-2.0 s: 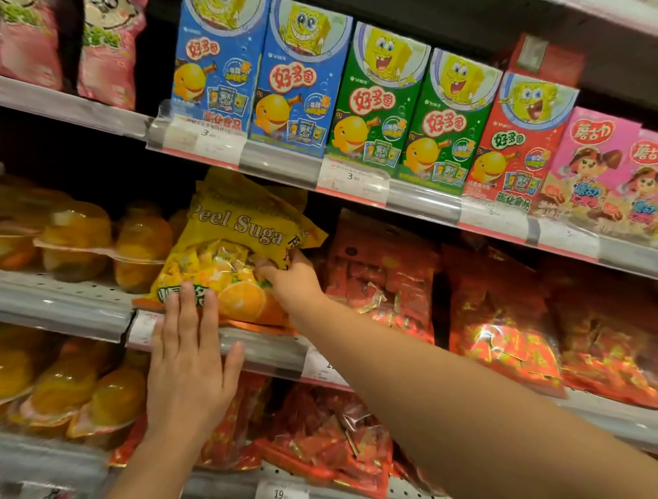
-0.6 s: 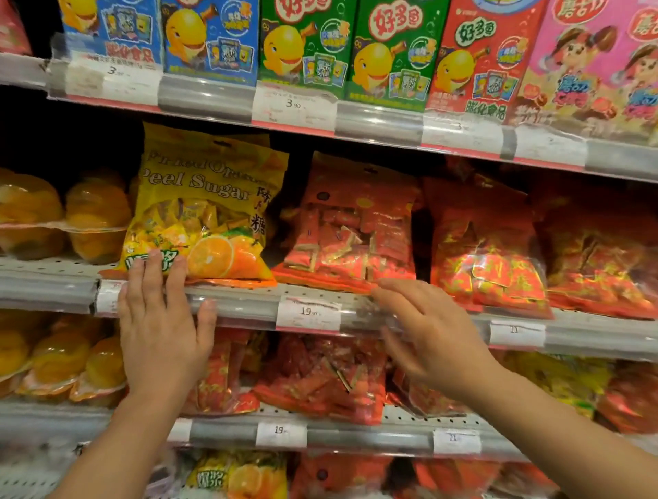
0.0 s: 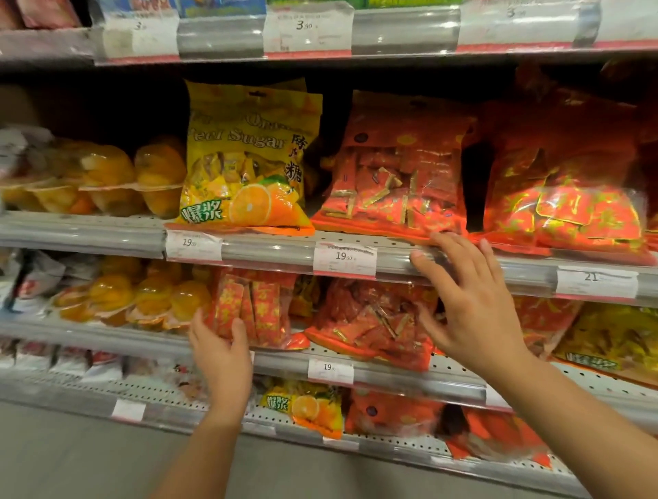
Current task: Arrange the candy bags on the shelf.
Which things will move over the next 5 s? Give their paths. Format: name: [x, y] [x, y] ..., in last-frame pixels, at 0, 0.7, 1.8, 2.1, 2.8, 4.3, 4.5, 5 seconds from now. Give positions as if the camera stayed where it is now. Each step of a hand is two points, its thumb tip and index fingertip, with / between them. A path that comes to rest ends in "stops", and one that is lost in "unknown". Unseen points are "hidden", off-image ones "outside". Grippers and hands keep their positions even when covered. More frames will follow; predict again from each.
red Good Luck candy bag: [254, 309] [268, 308] [275, 346] [352, 386] outside [633, 229] [629, 227] [628, 254]
yellow orange peel candy bag: [615, 340] [615, 340] [615, 340] [615, 340] [615, 340] outside outside outside
left hand: [240, 318]/[204, 307] [258, 320]/[230, 314] [273, 351]/[252, 336] [305, 398]/[299, 375] [560, 251]/[536, 237] [527, 204]/[498, 234] [527, 206]/[498, 234] [539, 228]/[519, 238]
right hand: [422, 304]/[419, 256] [417, 316]/[417, 260] [413, 314]/[415, 262] [419, 320]/[417, 259] outside outside outside outside

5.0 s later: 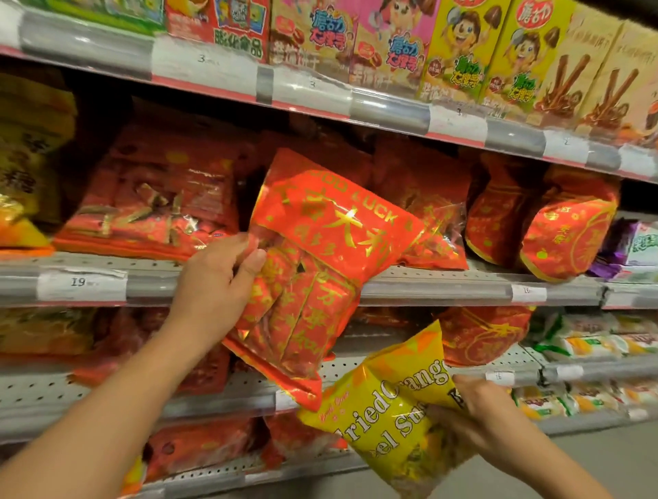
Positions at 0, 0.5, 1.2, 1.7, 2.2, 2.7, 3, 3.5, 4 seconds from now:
red Good Luck candy bag: [314, 270] [78, 395] outside outside outside outside outside [55, 453] [246, 430]
yellow orange peel candy bag: [399, 412] [301, 440] [119, 433] [33, 360] outside [30, 330] [23, 346] stops
left hand: [262, 249]/[261, 257] outside/[3, 475] outside outside outside outside outside outside [75, 389]/[49, 347]
right hand: [425, 406]/[421, 393] [324, 426]/[348, 435] [139, 408]/[169, 423] [62, 334]/[89, 342] outside/[31, 333] [19, 367]/[66, 349] outside/[38, 360] [37, 495]/[95, 434] [237, 467]/[262, 429]

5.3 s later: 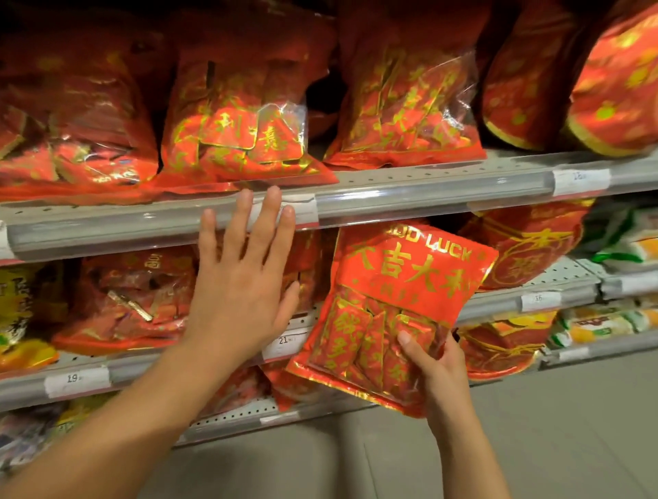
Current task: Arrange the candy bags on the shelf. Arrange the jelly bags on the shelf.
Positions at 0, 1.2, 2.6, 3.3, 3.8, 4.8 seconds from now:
red Good Luck candy bag: [391, 314] [380, 267] [388, 260] [388, 260] [388, 260] hidden
left hand: [290, 280]/[277, 208] [300, 279]/[283, 202] [75, 294]/[50, 223] outside unknown
right hand: [399, 337]/[407, 316] [397, 255]/[401, 254] [282, 285]/[276, 218] outside outside unknown

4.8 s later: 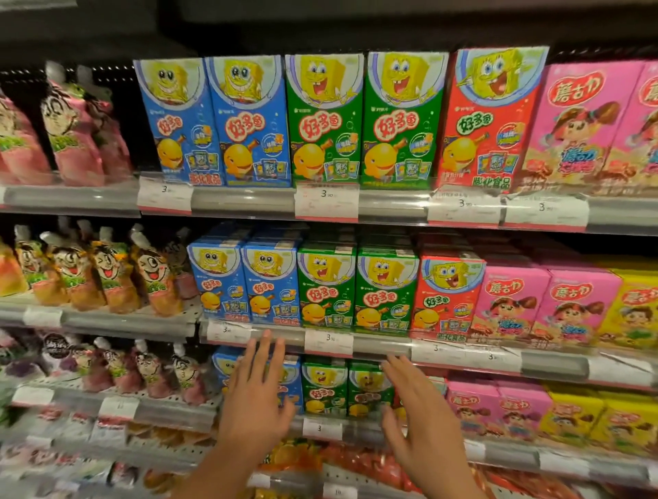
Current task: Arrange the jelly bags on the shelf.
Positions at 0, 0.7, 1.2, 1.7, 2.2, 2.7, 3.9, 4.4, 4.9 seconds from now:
pink jelly pouch: [189, 377] [189, 377] [189, 377] [189, 377] [189, 377] [189, 377] [188, 429] [173, 423] [155, 416]
orange jelly pouch: [156, 278] [156, 278] [156, 278] [156, 278] [156, 278] [156, 278] [156, 278] [157, 284] [90, 335]
left hand: [290, 396]/[276, 338] [212, 382]/[211, 340] [149, 376]/[147, 330] [140, 369]/[145, 328] [61, 364]/[69, 336] [59, 359]/[77, 320] [91, 283]/[85, 240] [134, 253]/[136, 244] [47, 270]/[62, 270]
right hand: [382, 407]/[381, 363] [340, 399]/[349, 351] [311, 399]/[330, 340] [191, 389]/[204, 338] [202, 386]/[212, 345] [146, 378]/[157, 372] [178, 432]/[165, 410] unknown

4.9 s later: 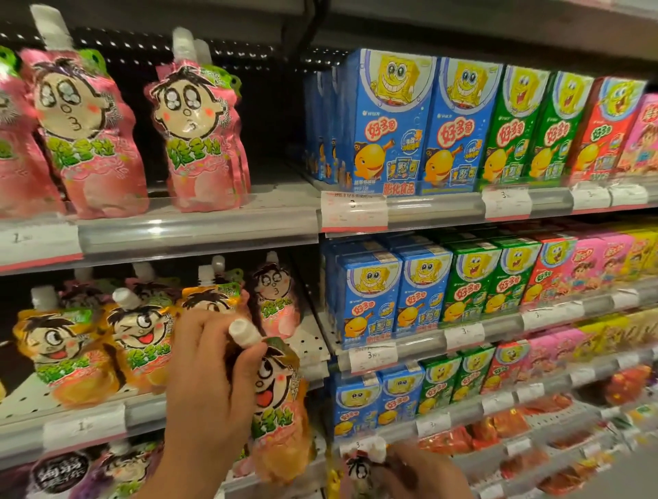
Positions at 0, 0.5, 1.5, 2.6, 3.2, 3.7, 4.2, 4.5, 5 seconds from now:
pink jelly pouch: [360, 477] [308, 427] [255, 325] [237, 320] stops
orange jelly pouch: [273, 412] [210, 460] [203, 468] [223, 477] [299, 449] [286, 434] [289, 428] [282, 432] [282, 432]
left hand: [253, 336]/[250, 331] [197, 410]/[199, 381] [182, 426]/[194, 390] [231, 436]/[230, 422] [202, 446]/[196, 403] [207, 470]/[191, 400] [212, 469]/[193, 400] [213, 470]/[192, 400] [218, 481]/[226, 446]
right hand: [370, 460]/[360, 445] [332, 414]/[333, 411] [284, 297]/[288, 292] [242, 475]/[237, 427] [309, 437]/[305, 439] [300, 416]/[296, 425] [302, 414]/[298, 411] [310, 438]/[315, 396] [299, 445]/[299, 383]

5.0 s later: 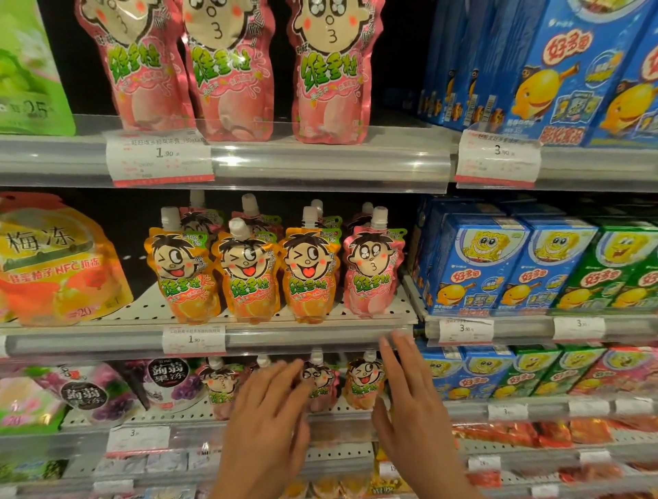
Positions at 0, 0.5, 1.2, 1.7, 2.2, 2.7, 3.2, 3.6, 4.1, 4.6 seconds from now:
pink jelly pouch: [320, 383] [320, 383] [328, 425] [225, 423] [223, 420] stops
orange jelly pouch: [308, 273] [308, 273] [308, 273] [308, 273] [308, 273] [312, 274] [319, 272] [324, 363] [316, 413] [316, 392]
left hand: [303, 413]/[310, 384] [334, 376]/[316, 339] [331, 445]/[323, 414] [239, 396]/[226, 395] [237, 391]/[226, 388] [230, 383]/[225, 390] [237, 394]/[214, 402] stops
right hand: [377, 399]/[385, 341] [365, 411]/[378, 344] [366, 408]/[373, 347] [339, 348]/[351, 288] [295, 270]/[307, 221] [316, 259]/[318, 208] [321, 249]/[324, 206] [328, 331]/[310, 278] [325, 393]/[327, 383] [336, 392]/[327, 375]

